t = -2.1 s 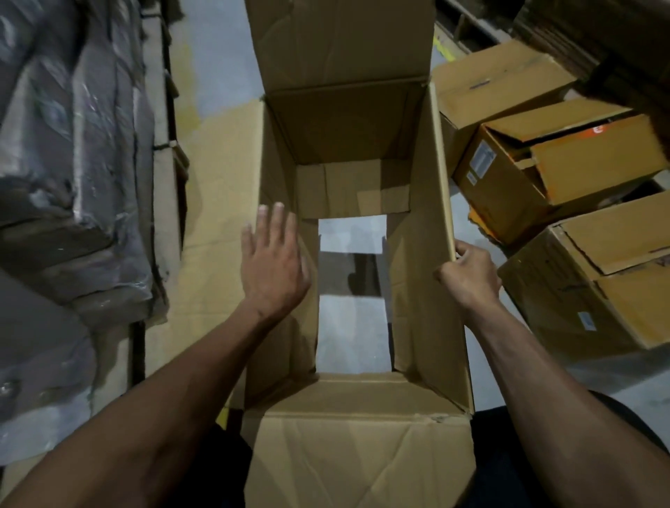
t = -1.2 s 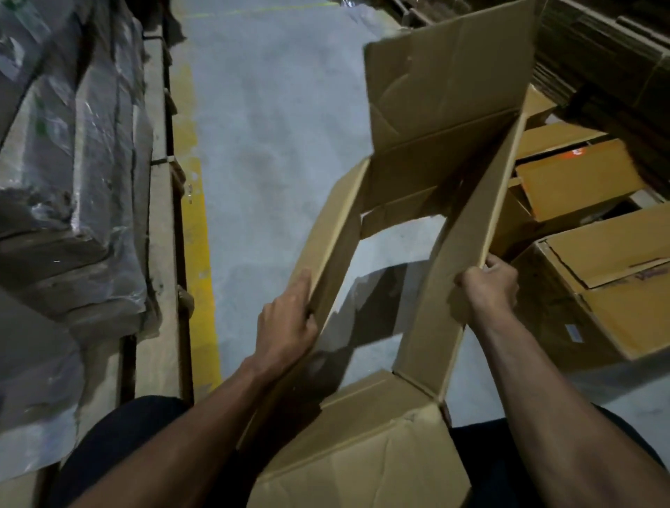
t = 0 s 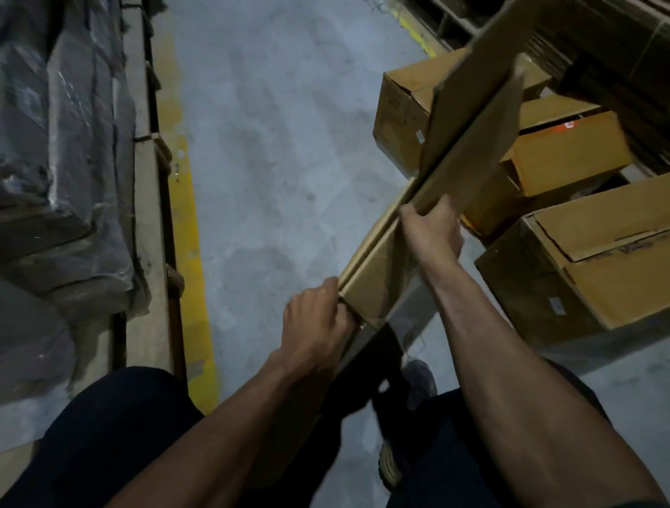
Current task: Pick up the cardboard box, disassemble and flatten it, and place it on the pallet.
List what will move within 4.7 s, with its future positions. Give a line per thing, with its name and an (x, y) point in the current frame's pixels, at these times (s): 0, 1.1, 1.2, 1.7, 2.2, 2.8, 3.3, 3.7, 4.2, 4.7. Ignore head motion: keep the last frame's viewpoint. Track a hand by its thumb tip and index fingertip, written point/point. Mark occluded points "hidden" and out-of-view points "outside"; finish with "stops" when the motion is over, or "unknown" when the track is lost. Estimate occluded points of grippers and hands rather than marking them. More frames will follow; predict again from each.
brown cardboard box with orange tape and hazard label: (403, 236) (308, 137) (308, 135) (333, 205) (314, 216) (299, 208) (286, 110) outside hidden hidden
left hand: (341, 301)/(335, 291) (277, 149)/(268, 149) (278, 147)/(270, 148) (289, 231)/(301, 254) (263, 267)/(268, 280) (255, 244)/(257, 248) (230, 210)/(239, 206) outside unknown
right hand: (411, 205)/(433, 197) (421, 242)/(438, 270) (427, 233)/(426, 255) (380, 247)/(382, 244) (377, 249)/(378, 244) (369, 248)/(370, 242) (370, 192)/(370, 193) outside unknown

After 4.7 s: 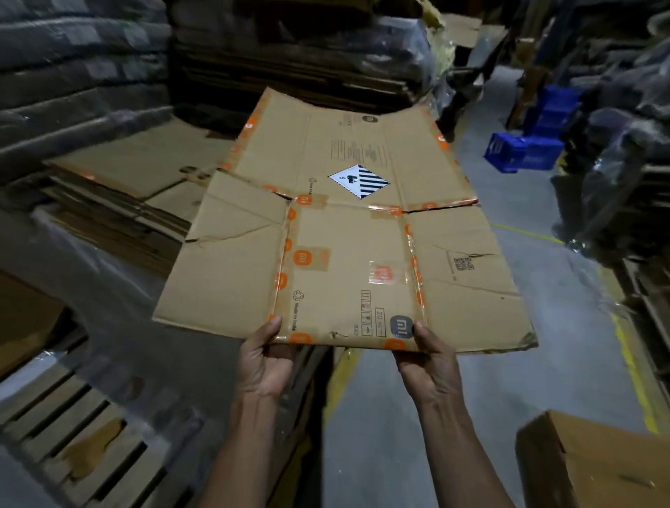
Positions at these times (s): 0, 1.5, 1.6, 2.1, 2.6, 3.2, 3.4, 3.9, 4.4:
brown cardboard box with orange tape and hazard label: (349, 220) (242, 144) (244, 142) (237, 145) (238, 142) (227, 161) (227, 161) hidden hidden
left hand: (292, 322)/(292, 296) (249, 197)/(249, 196) (250, 195)/(252, 192) (253, 202)/(231, 194) (261, 196)/(246, 195) (334, 252)/(327, 257) (363, 284)/(358, 288) (521, 452)/(514, 437) outside
right hand: (409, 325)/(401, 312) (292, 170)/(294, 173) (292, 168)/(296, 171) (270, 190)/(263, 177) (277, 188)/(274, 182) (374, 265)/(387, 264) (415, 314)/(430, 322) outside outside

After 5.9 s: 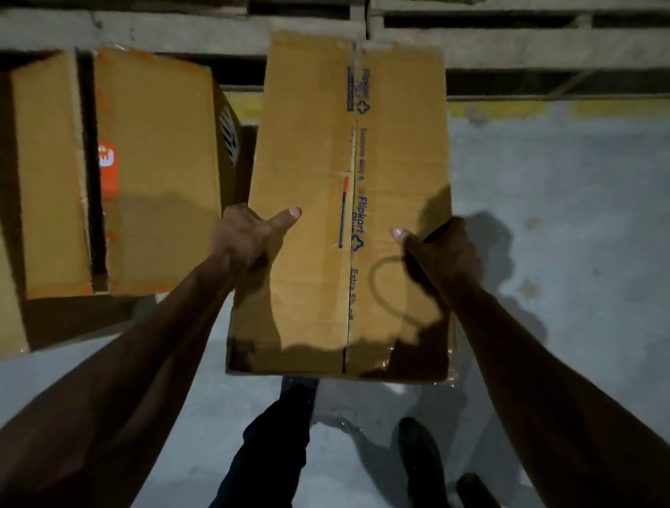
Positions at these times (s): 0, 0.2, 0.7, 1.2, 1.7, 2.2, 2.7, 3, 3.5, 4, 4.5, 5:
brown cardboard box with Flipkart tape: (351, 209) (373, 261) (384, 488) outside outside outside outside outside outside outside outside outside
left hand: (298, 207)/(268, 235) (319, 251)/(284, 281) (316, 478)/outside outside outside outside outside outside outside outside outside outside
right hand: (391, 227)/(433, 228) (428, 269)/(470, 274) (444, 466)/(501, 422) outside outside outside/(283, 507) outside outside outside outside outside outside

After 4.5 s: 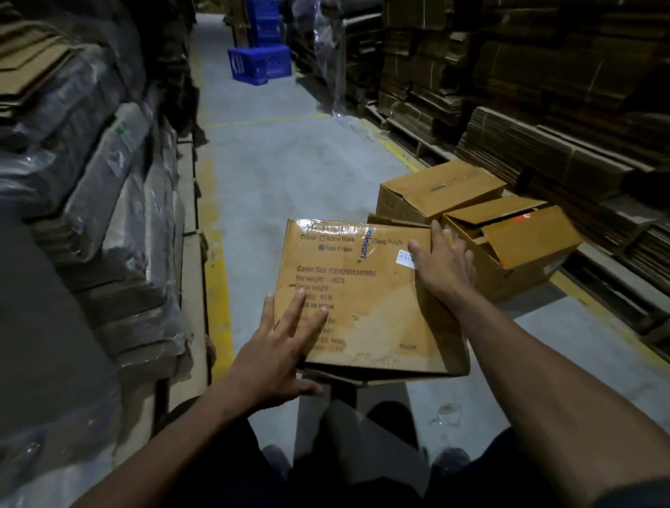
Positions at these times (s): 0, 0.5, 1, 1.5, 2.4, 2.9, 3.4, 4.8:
brown cardboard box with Flipkart tape: (368, 299) (371, 290) (364, 343) (366, 334) (368, 309) (348, 347) (348, 344) (345, 340)
left hand: (328, 392)/(323, 305) (331, 341)/(328, 280) (334, 302)/(313, 260) (342, 264)/(318, 233) (330, 342)/(295, 340) (327, 368)/(288, 362) (357, 367)/(355, 348) (290, 361)/(287, 368)
right hand: (413, 239)/(437, 219) (395, 357)/(421, 299) (416, 310)/(429, 281) (412, 263)/(422, 243) (389, 352)/(427, 346) (383, 372)/(406, 352) (375, 366)/(395, 345) (372, 363)/(391, 342)

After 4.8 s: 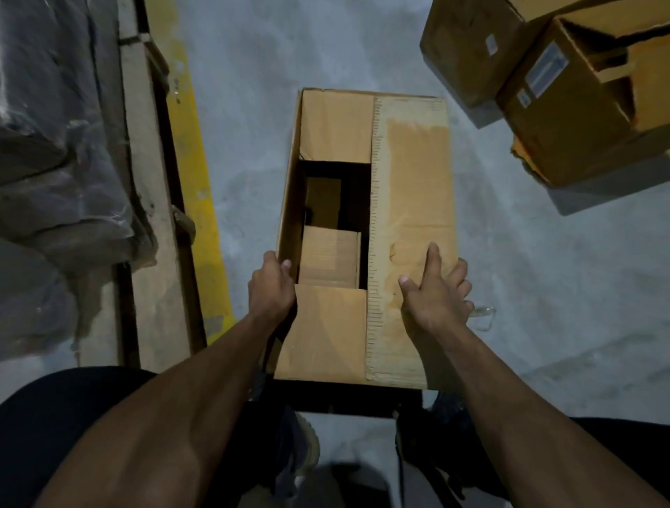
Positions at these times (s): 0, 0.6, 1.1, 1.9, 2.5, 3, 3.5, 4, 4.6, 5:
brown cardboard box with Flipkart tape: (364, 236) (361, 210) (374, 211) (357, 213) (362, 225) (360, 242) (356, 234) (361, 261) (368, 242) (367, 226)
left hand: (283, 260)/(278, 269) (282, 239)/(277, 247) (285, 241)/(276, 246) (319, 245)/(304, 215) (389, 303)/(361, 301) (382, 389)/(366, 371) (357, 373)/(356, 366) (372, 412)/(359, 375) (375, 152)/(374, 165) (389, 123)/(382, 127)
right hand: (401, 272)/(434, 242) (350, 266)/(378, 266) (443, 247)/(459, 236) (447, 249)/(447, 267) (462, 283)/(448, 288) (448, 285)/(454, 290) (438, 313)/(450, 301) (453, 320)/(455, 322) (450, 209)/(458, 205) (447, 210)/(451, 207)

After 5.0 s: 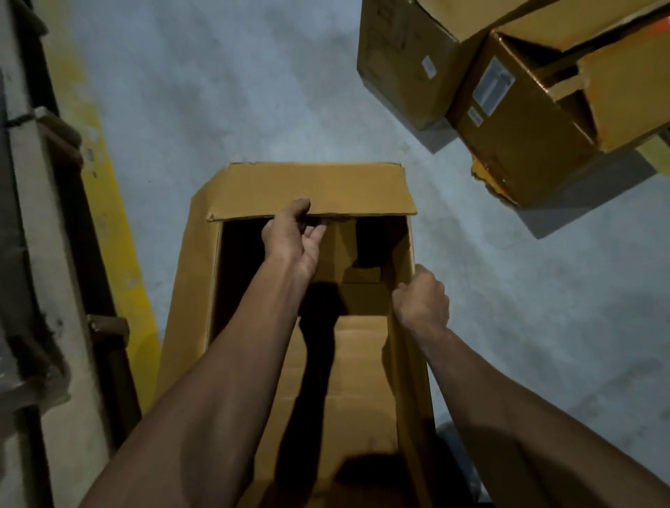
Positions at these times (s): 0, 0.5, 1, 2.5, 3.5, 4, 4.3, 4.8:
brown cardboard box with Flipkart tape: (309, 325) (314, 296) (317, 310) (322, 372) (308, 402) (288, 340) (289, 392) (295, 369)
left hand: (311, 203)/(307, 204) (335, 180)/(319, 153) (334, 174)/(320, 165) (200, 379)/(191, 394) (336, 479)/(325, 429) (364, 476)/(345, 406) unknown
right hand: (401, 285)/(407, 276) (403, 282)/(410, 272) (403, 283)/(412, 271) (437, 384)/(441, 377) (508, 419)/(518, 440) (485, 382)/(494, 384) (472, 383)/(486, 397) (485, 380)/(490, 397)

